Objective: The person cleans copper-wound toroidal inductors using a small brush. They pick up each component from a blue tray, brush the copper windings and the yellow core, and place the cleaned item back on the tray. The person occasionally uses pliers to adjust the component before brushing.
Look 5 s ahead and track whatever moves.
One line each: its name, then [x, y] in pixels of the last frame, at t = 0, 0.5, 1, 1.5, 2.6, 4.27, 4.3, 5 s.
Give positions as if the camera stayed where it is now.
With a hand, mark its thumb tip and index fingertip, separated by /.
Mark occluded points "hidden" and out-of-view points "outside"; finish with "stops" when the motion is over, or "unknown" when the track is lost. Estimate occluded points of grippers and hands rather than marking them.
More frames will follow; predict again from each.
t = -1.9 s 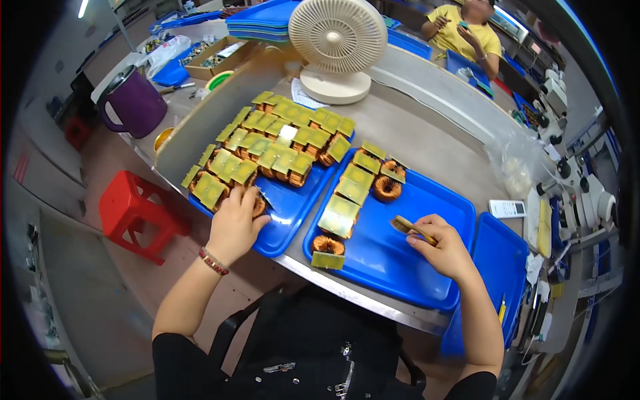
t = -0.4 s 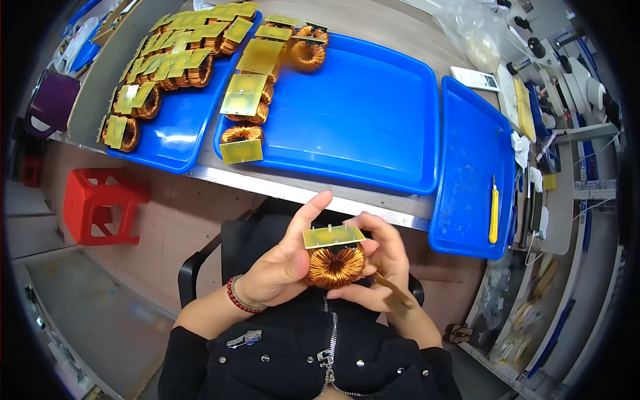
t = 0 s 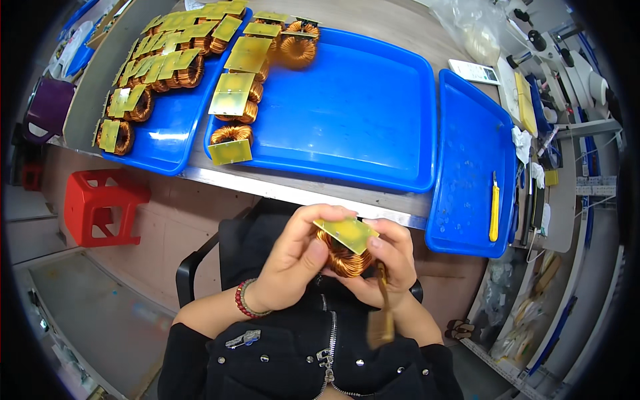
small yellow-handled brush: [383, 300] [385, 275] [364, 287] [523, 219] [463, 265] [405, 245] [424, 224] [432, 229]
black pliers: hidden [523, 186] [523, 186] [518, 208] [459, 249] [474, 192] stops
copper toroidal inductor with yellow base: [346, 249] [341, 242] [324, 241] [336, 223] [385, 241] [356, 250] [354, 250] [336, 245]
left hand: [330, 246]/[326, 189] [310, 225]/[347, 192] [293, 224]/[327, 194] [347, 223]/[341, 182] [398, 258]/[411, 218] [331, 242]/[355, 202] [330, 242]/[356, 203] [316, 250]/[342, 192]
right hand: [333, 265]/[368, 235] [338, 263]/[378, 201] [330, 275]/[359, 210] [510, 216]/[525, 210] [467, 251]/[476, 223] [417, 241]/[427, 245] [424, 226]/[432, 231] [431, 233]/[442, 230]

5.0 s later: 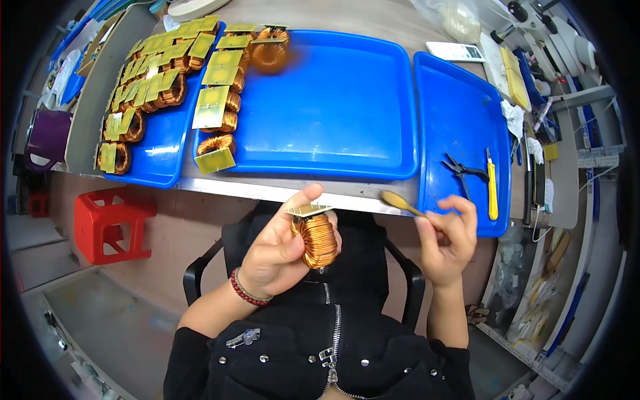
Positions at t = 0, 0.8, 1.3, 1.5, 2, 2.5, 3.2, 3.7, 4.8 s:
small yellow-handled brush: [420, 214] [440, 214] [451, 199] [438, 227] [373, 291] [401, 213] [387, 187] [362, 230] [289, 54]
copper toroidal inductor with yellow base: [316, 237] [332, 228] [332, 232] [337, 231] [335, 223] [330, 216] [341, 203] [315, 205] [271, 72]
left hand: [294, 242]/[320, 185] [301, 201]/[347, 183] [298, 203]/[346, 182] [303, 205]/[351, 177] [301, 201]/[344, 171] [300, 190]/[336, 173] [345, 254]/[309, 176] [321, 223]/[305, 194] [195, 97]/[198, 73]
right hand: [420, 219]/[430, 215] [439, 216]/[444, 218] [445, 206]/[456, 202] [433, 230]/[450, 224] [380, 297]/[380, 290] [410, 217]/[419, 213] [348, 223]/[341, 169] [354, 233]/[358, 196] [276, 68]/[300, 49]

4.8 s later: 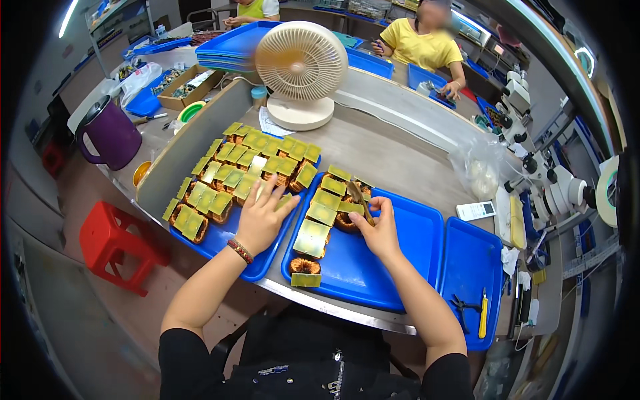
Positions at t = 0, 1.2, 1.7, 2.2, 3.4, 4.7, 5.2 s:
small yellow-handled brush: [364, 205] [392, 368] [382, 356] [339, 366] [381, 327] [371, 350] [383, 333]
copper toroidal inductor with yellow base: [272, 195] [348, 347] [344, 345] [327, 331] [336, 329] [342, 344] [344, 338]
left hand: [285, 212]/[295, 195] [352, 363]/[343, 318] [331, 353]/[337, 302] [332, 337]/[329, 299] [323, 318]/[345, 300] [325, 327]/[354, 313] [327, 322]/[351, 309]
right hand: [353, 214]/[371, 203] [344, 362]/[365, 336] [339, 365]/[359, 317] [335, 349]/[336, 329] [376, 334]/[384, 330] [375, 355]/[381, 353] [386, 333]/[394, 335]

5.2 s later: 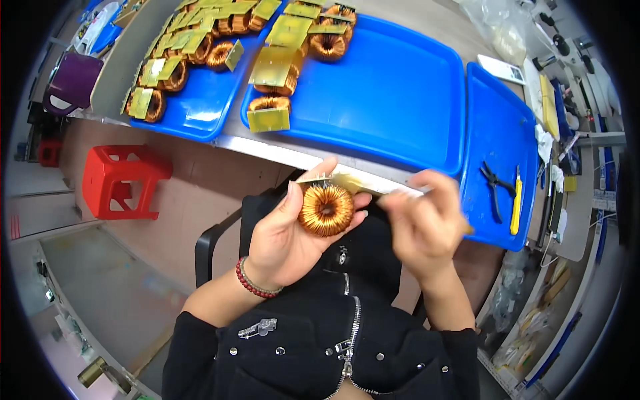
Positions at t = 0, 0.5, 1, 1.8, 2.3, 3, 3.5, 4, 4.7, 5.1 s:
small yellow-handled brush: [385, 198] [388, 252] [381, 203] [375, 204] [362, 201] [342, 198] [339, 226] [342, 242] [382, 181] [353, 189]
copper toroidal inductor with yellow base: [326, 205] [322, 199] [325, 208] [313, 210] [295, 196] [288, 183] [294, 197] [282, 196] [285, 193] [277, 197]
left hand: [294, 179]/[334, 160] [288, 181]/[331, 150] [303, 172]/[325, 142] [298, 212]/[328, 171] [280, 172]/[317, 166] [265, 157]/[305, 139] [257, 166]/[308, 152] [241, 167]/[294, 138] [260, 166]/[292, 144] [250, 174]/[284, 154]
right hand: [389, 199]/[402, 202] [395, 256]/[406, 244] [386, 210]/[397, 202] [379, 210]/[390, 201] [354, 193]/[361, 185] [345, 198]/[354, 201] [342, 225]/[344, 225] [341, 247]/[347, 238] [387, 185]/[389, 181] [362, 189]/[365, 187]

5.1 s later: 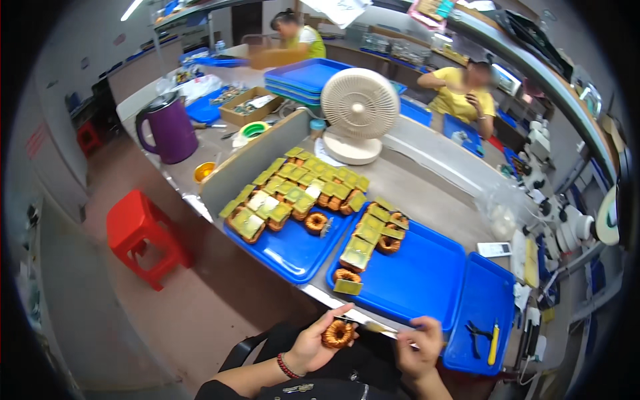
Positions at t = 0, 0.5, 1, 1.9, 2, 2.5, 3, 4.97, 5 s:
small yellow-handled brush: [392, 335] [388, 339] [423, 337] [402, 339] [369, 364] [426, 345] [431, 311] [418, 325] [419, 323]
copper toroidal inductor with yellow base: [338, 332] [346, 338] [366, 342] [356, 332] [364, 326] [379, 326] [382, 330] [387, 330] [388, 329]
left hand: [326, 313]/[349, 307] [336, 315]/[361, 312] [359, 320]/[381, 319] [344, 311]/[366, 305] [350, 306]/[373, 300] [360, 310]/[384, 299] [360, 305]/[389, 302] [363, 317]/[383, 309] [362, 321]/[379, 305]
right hand: [397, 336]/[400, 334] [388, 344]/[395, 340] [421, 341]/[428, 339] [397, 343]/[401, 342] [368, 369]/[375, 369] [430, 349]/[439, 344] [433, 318]/[440, 313] [373, 354]/[397, 309] [374, 355]/[396, 309]

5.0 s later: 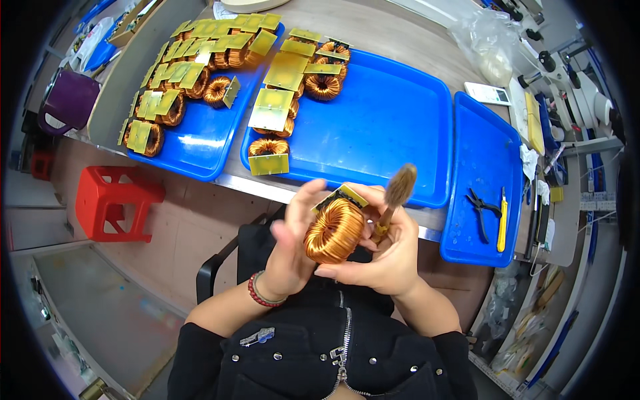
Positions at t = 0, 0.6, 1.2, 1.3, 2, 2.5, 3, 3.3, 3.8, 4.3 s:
small yellow-handled brush: [389, 208] [401, 196] [417, 185] [369, 184] [334, 119] [334, 128] [355, 203] [363, 265] [358, 289] [380, 264]
copper toroidal inductor with yellow base: [335, 228] [316, 229] [337, 184] [338, 155] [321, 98] stops
copper toroidal inductor with yellow base: [221, 92] [221, 92] [221, 92] [221, 92] [223, 93] [216, 154] [280, 251] [320, 264] [325, 244] [330, 252]
left hand: [281, 227]/[322, 182] [327, 242]/[303, 216] [327, 200]/[335, 163] [324, 170]/[340, 136] [214, 103]/[231, 77] [225, 179]/[210, 128] [267, 277]/[276, 189] [286, 256]/[310, 194] [323, 261]/[333, 200] [294, 240]/[328, 192]
right hand: [325, 272]/[345, 188] [405, 213]/[396, 179] [388, 190]/[404, 152] [359, 193]/[367, 131] [323, 112]/[346, 110] [336, 132]/[353, 132] [356, 210]/[377, 209] [321, 285]/[331, 224] [330, 266]/[340, 235] [331, 266]/[346, 214]

